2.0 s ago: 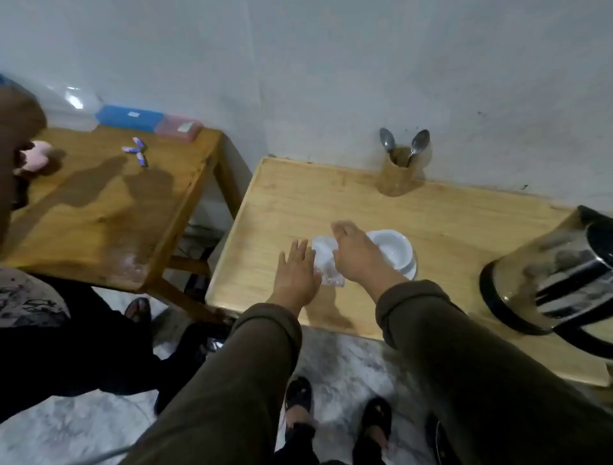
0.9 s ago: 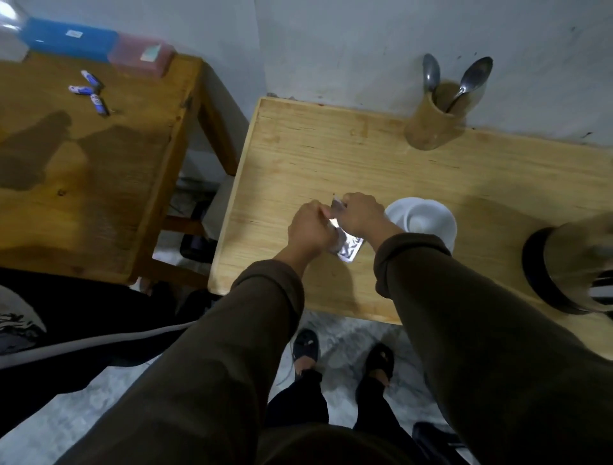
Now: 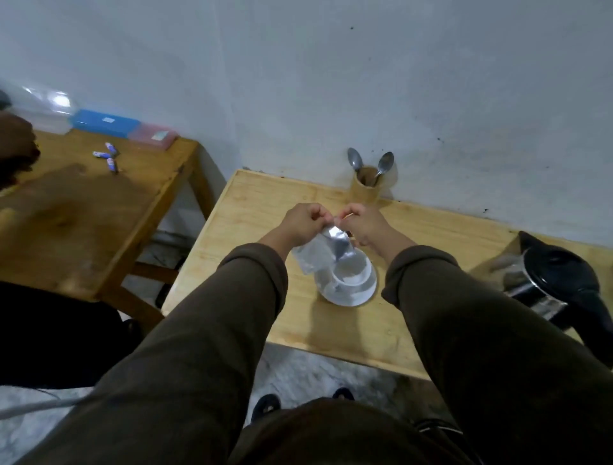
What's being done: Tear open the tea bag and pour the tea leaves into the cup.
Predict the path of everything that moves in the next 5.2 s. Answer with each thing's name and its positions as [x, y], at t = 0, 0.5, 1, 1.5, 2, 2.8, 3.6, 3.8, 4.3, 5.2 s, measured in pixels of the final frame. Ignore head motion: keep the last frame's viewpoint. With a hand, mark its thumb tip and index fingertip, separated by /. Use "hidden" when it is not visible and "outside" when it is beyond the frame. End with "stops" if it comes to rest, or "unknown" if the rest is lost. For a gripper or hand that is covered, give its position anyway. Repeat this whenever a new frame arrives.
silver foil tea sachet: [320, 249] [340, 253] [323, 229] [326, 238] [337, 260] [345, 259] [352, 249] stops
left hand: [329, 220]/[331, 222] [347, 222]/[348, 229] [326, 195]/[332, 202] [322, 205]/[329, 211] [337, 226]/[338, 234] [340, 239]/[340, 249] [353, 222]/[348, 245] [344, 221]/[347, 231] [342, 246]/[342, 245] [351, 252]/[353, 228]
right hand: [336, 221]/[339, 220] [353, 227]/[354, 224] [353, 223]/[349, 224] [384, 250]/[386, 251] [374, 260]/[356, 235] [363, 268]/[354, 261] [363, 251]/[361, 258] [367, 249]/[365, 256] stops

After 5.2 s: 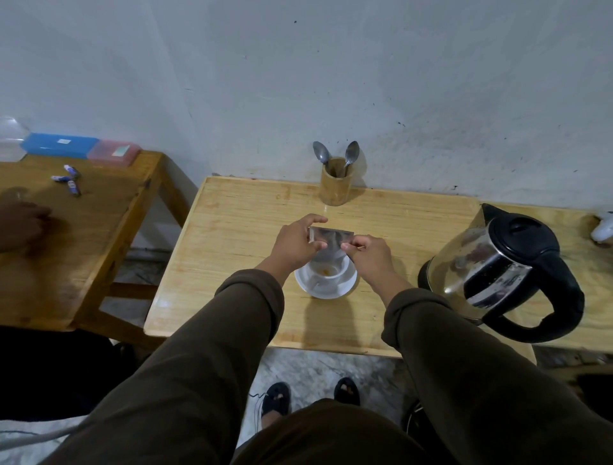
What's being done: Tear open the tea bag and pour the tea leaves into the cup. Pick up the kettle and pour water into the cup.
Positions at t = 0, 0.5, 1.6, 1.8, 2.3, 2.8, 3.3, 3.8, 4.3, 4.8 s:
silver foil tea sachet: [330, 244] [332, 244] [321, 239] [314, 233] [265, 259] [263, 272] [260, 269] [262, 275] stops
steel kettle with black handle: [498, 270] [498, 270] [498, 270] [498, 270] [498, 270] [498, 270] [498, 270] [498, 270] [498, 270] [465, 257]
left hand: [326, 244]/[325, 221] [329, 244]/[322, 233] [305, 238]/[302, 235] [298, 228]/[295, 225] [250, 256]/[245, 251] [242, 270]/[249, 267] [244, 267]/[248, 262] [306, 291]/[302, 291] [362, 314]/[334, 287] [353, 309]/[323, 282]
right hand: [343, 244]/[344, 250] [342, 243]/[341, 250] [332, 235]/[332, 237] [325, 225]/[325, 230] [268, 241]/[277, 251] [265, 260]/[282, 266] [269, 252]/[279, 256] [360, 246]/[359, 238] [525, 284]/[536, 264] [546, 299]/[553, 289]

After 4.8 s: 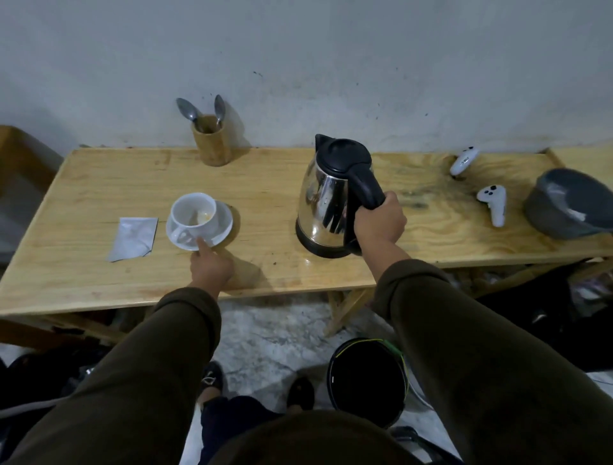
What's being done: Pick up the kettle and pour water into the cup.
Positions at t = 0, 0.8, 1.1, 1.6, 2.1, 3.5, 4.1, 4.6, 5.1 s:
steel kettle with black handle: [335, 197] [289, 198] [272, 201] [267, 199] [268, 198] [270, 198] [319, 192] [334, 191] [334, 195]
right hand: [366, 208]/[373, 200] [311, 163]/[307, 149] [277, 153]/[270, 141] [258, 144]/[251, 138] [260, 142]/[252, 133] [283, 147]/[275, 140] [360, 184]/[361, 171] [373, 199]/[376, 189] [366, 210]/[383, 197]

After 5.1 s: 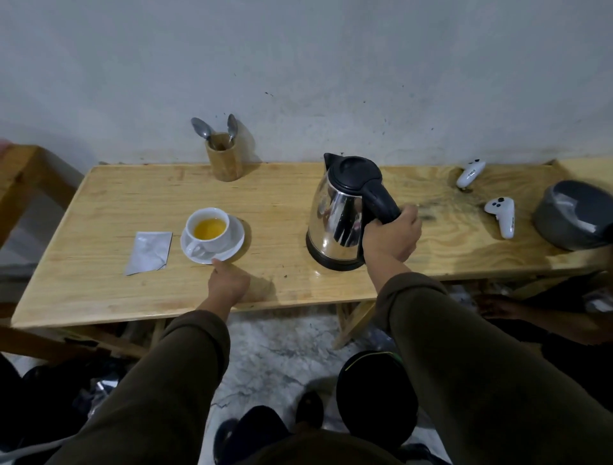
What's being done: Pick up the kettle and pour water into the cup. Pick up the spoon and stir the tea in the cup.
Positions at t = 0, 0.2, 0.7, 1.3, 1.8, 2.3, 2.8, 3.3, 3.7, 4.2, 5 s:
steel kettle with black handle: [346, 211] [331, 192] stops
metal spoon: [207, 135] [207, 135] [207, 135] [207, 135] [207, 135] [205, 142] [199, 109] [213, 203] [204, 227] [218, 214] [208, 213]
left hand: [244, 275]/[210, 257] [235, 278]/[209, 261] [194, 261]/[174, 260] [195, 248]/[195, 253] [194, 254]/[190, 250] [194, 255]/[193, 250] [193, 254]/[190, 248] [195, 247]/[186, 253] [194, 245]/[186, 253] [198, 244]/[193, 254] [194, 245]/[193, 253]
right hand: [376, 224]/[392, 212] [359, 224]/[393, 199] [264, 233]/[278, 218] [218, 150]/[220, 152] unknown

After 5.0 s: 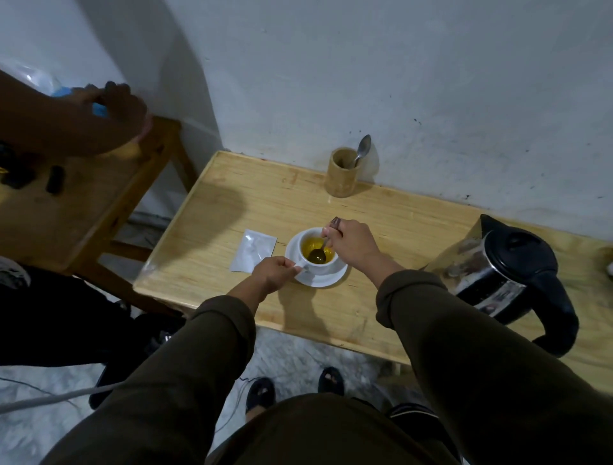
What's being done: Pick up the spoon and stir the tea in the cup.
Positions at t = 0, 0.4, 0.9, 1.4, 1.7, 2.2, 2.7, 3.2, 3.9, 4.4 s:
metal spoon: [326, 239] [320, 237] [321, 238] [323, 235] [323, 241] [320, 242] [319, 242] [320, 241] [320, 246] [328, 274]
right hand: [326, 227]/[326, 238] [323, 228]/[319, 237] [323, 229]/[318, 233] [324, 226]/[319, 231] [321, 228]/[322, 239] [321, 230]/[320, 242] [320, 231]/[317, 239] [322, 230]/[320, 241] [319, 242]/[321, 247] [339, 282]/[330, 280]

